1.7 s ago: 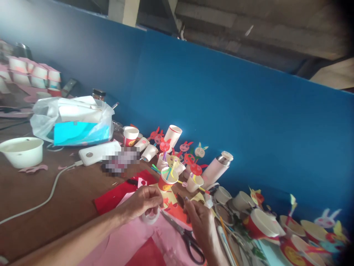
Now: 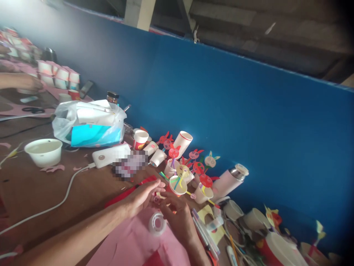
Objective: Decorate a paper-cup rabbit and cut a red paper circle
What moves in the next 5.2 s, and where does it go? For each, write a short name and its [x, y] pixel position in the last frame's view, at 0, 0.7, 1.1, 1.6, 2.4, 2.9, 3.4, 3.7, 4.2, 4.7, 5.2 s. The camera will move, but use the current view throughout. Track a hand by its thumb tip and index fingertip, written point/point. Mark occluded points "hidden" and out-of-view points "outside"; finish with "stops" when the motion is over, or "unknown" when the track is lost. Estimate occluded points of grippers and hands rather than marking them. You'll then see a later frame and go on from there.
small pink paper circle: hidden hidden hidden hidden hidden hidden [161, 197] [162, 196] [162, 174] stops
left hand: [162, 179]/[165, 186] [161, 186]/[163, 191] [160, 192]/[161, 198] [162, 190]/[162, 196] [166, 194]/[162, 201] [166, 199]/[162, 205] [163, 202]/[161, 209] [164, 195]/[160, 201] [162, 172]/[160, 177] stops
right hand: [162, 204]/[159, 211] [161, 199]/[158, 203] [165, 195]/[162, 200] [169, 193]/[166, 198] [165, 198]/[163, 202] [165, 199]/[163, 204] [165, 200]/[163, 204] [170, 196]/[167, 199] [173, 171]/[170, 173] [170, 167]/[169, 169] [168, 169]/[168, 172]

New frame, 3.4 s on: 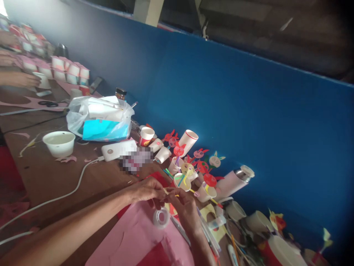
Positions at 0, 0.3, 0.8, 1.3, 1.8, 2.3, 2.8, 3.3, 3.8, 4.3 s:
small pink paper circle: [166, 192] [167, 191] [166, 170] [166, 172] [167, 171] [167, 171] [167, 172] [167, 173] [167, 172] hidden
left hand: [168, 197]/[165, 204] [168, 190]/[165, 196] [167, 168]/[165, 173] [167, 169]/[165, 173] stops
right hand: [170, 195]/[168, 199] [175, 192]/[172, 194] [178, 168]/[175, 170] [174, 165]/[174, 166] [173, 166]/[172, 169] [172, 166]/[171, 169] [172, 167]/[170, 170] [171, 169]/[169, 172] stops

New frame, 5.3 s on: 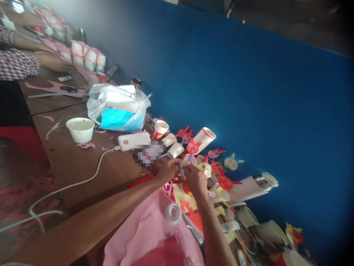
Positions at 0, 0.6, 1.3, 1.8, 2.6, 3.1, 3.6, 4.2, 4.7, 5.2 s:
red paper-cup rabbit with straws and yellow face: hidden hidden hidden hidden [193, 186] [202, 186] [198, 180] [190, 172] [197, 181] [204, 188]
small pink paper circle: hidden hidden hidden hidden [183, 170] hidden hidden [174, 154] [182, 160] [188, 177]
left hand: [179, 167]/[182, 163] [181, 170]/[183, 171] [182, 168]/[180, 172] [183, 170]/[181, 171] [180, 167]/[180, 170] [181, 170]/[181, 171] [192, 186]/[195, 173] [189, 179]/[190, 169] [195, 192]/[200, 183] [185, 170]/[188, 176]
right hand: [186, 169]/[183, 169] [186, 169]/[183, 168] [185, 169]/[183, 168] [187, 170]/[184, 164] [203, 193]/[200, 188] [197, 192]/[196, 188] [208, 195]/[202, 191] [188, 191]/[194, 181] [191, 190]/[197, 181] [209, 206]/[206, 185]

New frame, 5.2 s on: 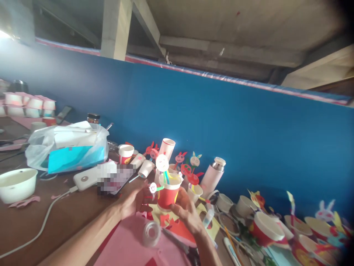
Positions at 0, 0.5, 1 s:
red paper-cup rabbit with straws and yellow face: [169, 191] [161, 198] [154, 175]
small pink paper circle: [153, 188] [140, 210] [142, 195]
left hand: [149, 182]/[155, 188] [151, 192]/[155, 198] [142, 179]/[146, 181]
right hand: [172, 204]/[169, 188] [168, 211]/[165, 191] [192, 194]/[188, 191]

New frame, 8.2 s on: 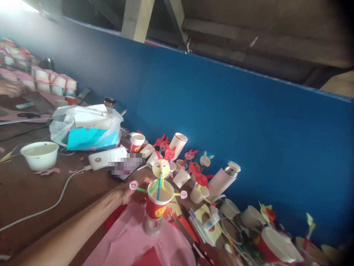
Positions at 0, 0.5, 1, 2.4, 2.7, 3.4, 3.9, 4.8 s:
red paper-cup rabbit with straws and yellow face: [159, 199] [155, 212] [161, 185] [153, 169] [152, 170] [156, 170] stops
black-handled scissors: [190, 238] [190, 238] [190, 238] [190, 238] [190, 238] [190, 238] [191, 239] [203, 242]
left hand: [154, 181]/[156, 188] [153, 191]/[144, 196] [150, 173]/[150, 183] [143, 168]/[144, 170] [142, 167]/[143, 168] [180, 213]/[176, 219] [173, 202]/[169, 208] outside

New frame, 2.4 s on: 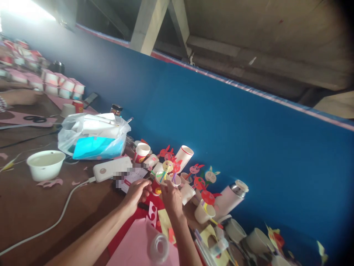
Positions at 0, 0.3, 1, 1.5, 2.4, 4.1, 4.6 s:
red and pink paper sheets: [138, 250] [138, 250] [138, 250] [138, 250] [138, 250] [171, 257] [171, 247]
left hand: [150, 182]/[151, 184] [150, 181]/[150, 182] [191, 238]/[187, 245] [183, 224]/[177, 231] outside [174, 223]/[176, 221] [173, 222]/[175, 223]
right hand: [164, 186]/[163, 183] [166, 189]/[166, 181] outside outside outside outside unknown

